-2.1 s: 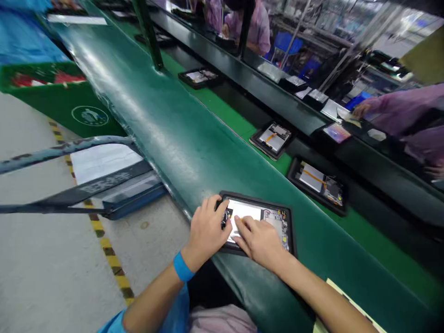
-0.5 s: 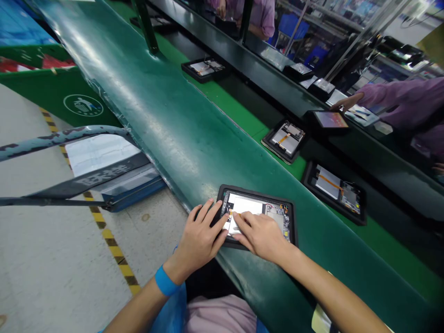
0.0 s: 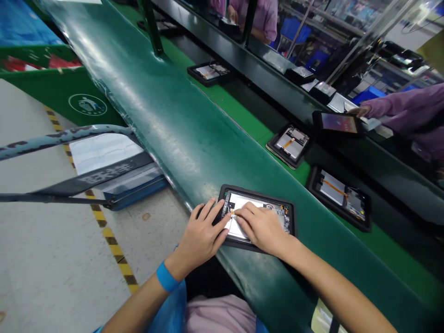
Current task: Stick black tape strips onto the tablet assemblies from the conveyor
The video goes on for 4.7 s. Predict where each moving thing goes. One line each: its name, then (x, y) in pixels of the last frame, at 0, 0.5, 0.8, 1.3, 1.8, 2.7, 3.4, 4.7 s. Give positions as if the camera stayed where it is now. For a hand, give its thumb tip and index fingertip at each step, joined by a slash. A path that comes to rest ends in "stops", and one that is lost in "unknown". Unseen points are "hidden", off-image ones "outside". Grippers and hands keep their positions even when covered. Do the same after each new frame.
small metal tweezers: hidden hidden hidden hidden hidden (225, 237) (236, 234) (254, 222)
left hand: (226, 228)/(232, 215) (226, 228)/(232, 217) (221, 231)/(230, 220) (222, 237)/(232, 229) (215, 246)/(235, 220) (168, 236)/(208, 239) (218, 232)/(222, 230) (228, 210)/(228, 214)
right hand: (238, 218)/(235, 215) (236, 211)/(237, 212) (241, 209)/(242, 209) (234, 212)/(235, 215) (237, 226)/(233, 225) (223, 234)/(213, 240) (228, 236)/(225, 237) (247, 221)/(243, 219)

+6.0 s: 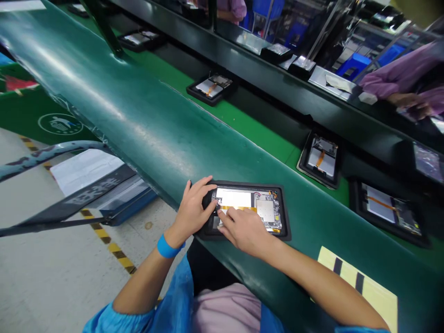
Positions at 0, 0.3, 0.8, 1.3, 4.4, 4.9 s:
open tablet assembly in black tray: (246, 211) (246, 212) (249, 211) (245, 213) (338, 154) (338, 154)
open tablet assembly in black tray: (321, 157) (321, 157) (321, 157) (321, 157) (397, 183) (354, 222)
small metal tweezers: hidden hidden hidden (232, 248) hidden (270, 219)
left hand: (213, 200)/(217, 189) (206, 197)/(207, 187) outside/(233, 291) outside unknown
right hand: (219, 229)/(219, 213) (217, 228)/(218, 208) (221, 253)/(223, 235) (232, 245)/(229, 239) (359, 201)/(359, 199) (265, 222)/(266, 215)

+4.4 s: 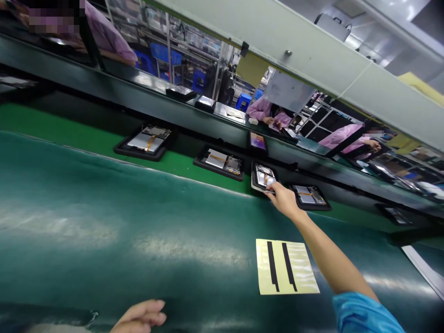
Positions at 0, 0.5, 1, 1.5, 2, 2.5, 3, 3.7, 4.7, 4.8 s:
open tablet assembly in black tray: (264, 178) (234, 221) (181, 255) (173, 267) (172, 268) (163, 276) (163, 275) (159, 276) (148, 282) (148, 282)
right hand: (266, 193)/(266, 191) (201, 252)/(201, 244) (218, 221)/(214, 211) (232, 239)/(228, 242) (195, 274)/(192, 273) (172, 289)/(161, 273) (167, 299)/(162, 273) (162, 305)/(160, 276) (166, 305)/(160, 280) (166, 305)/(160, 280)

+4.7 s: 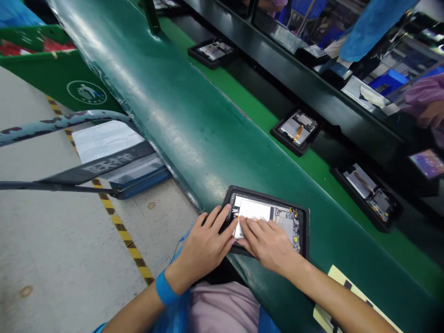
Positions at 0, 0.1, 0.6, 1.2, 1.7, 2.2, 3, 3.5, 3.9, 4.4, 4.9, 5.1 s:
left hand: (232, 235)/(239, 219) (232, 235)/(239, 219) (233, 234)/(239, 219) (231, 235)/(236, 220) (230, 235)/(236, 219) (224, 219)/(227, 205) (233, 213)/(235, 193) (227, 214)/(230, 195) (227, 229)/(232, 215) (241, 243)/(243, 219) stops
right hand: (239, 239)/(240, 219) (239, 239)/(240, 219) (239, 238)/(239, 218) (237, 241)/(237, 220) (238, 240)/(236, 218) (241, 239)/(238, 220) (243, 238)/(239, 218) (243, 239)/(238, 219) (241, 240)/(236, 218) (251, 222)/(248, 221) (243, 214)/(244, 218) (244, 215)/(244, 220)

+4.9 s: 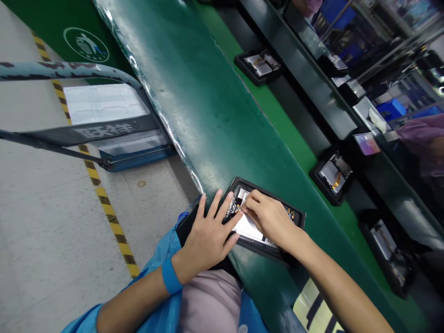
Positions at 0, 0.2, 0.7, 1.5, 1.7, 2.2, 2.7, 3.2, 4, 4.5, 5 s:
small metal tweezers: hidden hidden hidden (235, 214) (234, 213) (241, 216) (246, 214) (246, 210) (252, 202) (255, 198) hidden
left hand: (239, 234)/(244, 213) (237, 233)/(243, 212) (216, 254)/(232, 211) (163, 239)/(217, 199) (172, 243)/(222, 198) (172, 241)/(221, 198) (223, 255)/(229, 193) (220, 224)/(227, 207) (229, 230)/(238, 212) (231, 230)/(240, 209) (223, 209)/(230, 185)
right hand: (245, 207)/(245, 211) (246, 209)/(245, 213) (250, 210)/(250, 204) (214, 220)/(213, 225) (212, 219)/(215, 223) (220, 220)/(220, 222) (228, 216)/(233, 224) (241, 215)/(242, 218) (238, 205)/(239, 207) (248, 199)/(246, 197) (258, 243)/(256, 242)

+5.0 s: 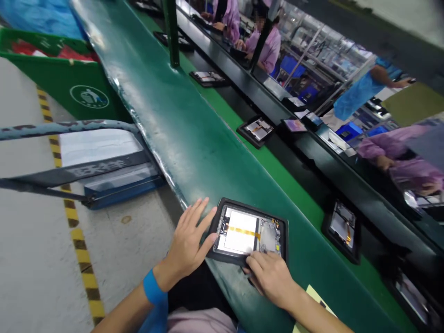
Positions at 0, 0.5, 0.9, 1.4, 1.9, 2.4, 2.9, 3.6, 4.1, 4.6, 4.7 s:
open tablet assembly in black tray: (250, 236) (304, 179) (325, 201) stops
open tablet assembly in black tray: (343, 227) (343, 227) (355, 231) (356, 235) (313, 234) (277, 220) (254, 242) (249, 239) stops
left hand: (212, 232)/(217, 208) (230, 226)/(236, 208) (229, 227)/(237, 211) (228, 227)/(235, 213) (226, 226)/(234, 214) (250, 254)/(255, 246) (213, 259)/(213, 264) (219, 231)/(217, 232) (213, 242)/(223, 232) (217, 248)/(224, 234) (217, 248)/(224, 234)
right hand: (248, 266)/(248, 266) (296, 198)/(300, 193) (327, 230)/(332, 231) (336, 239)/(339, 235) (286, 246)/(283, 225) (279, 235)/(274, 230) (230, 270)/(226, 248) (223, 260)/(226, 233) stops

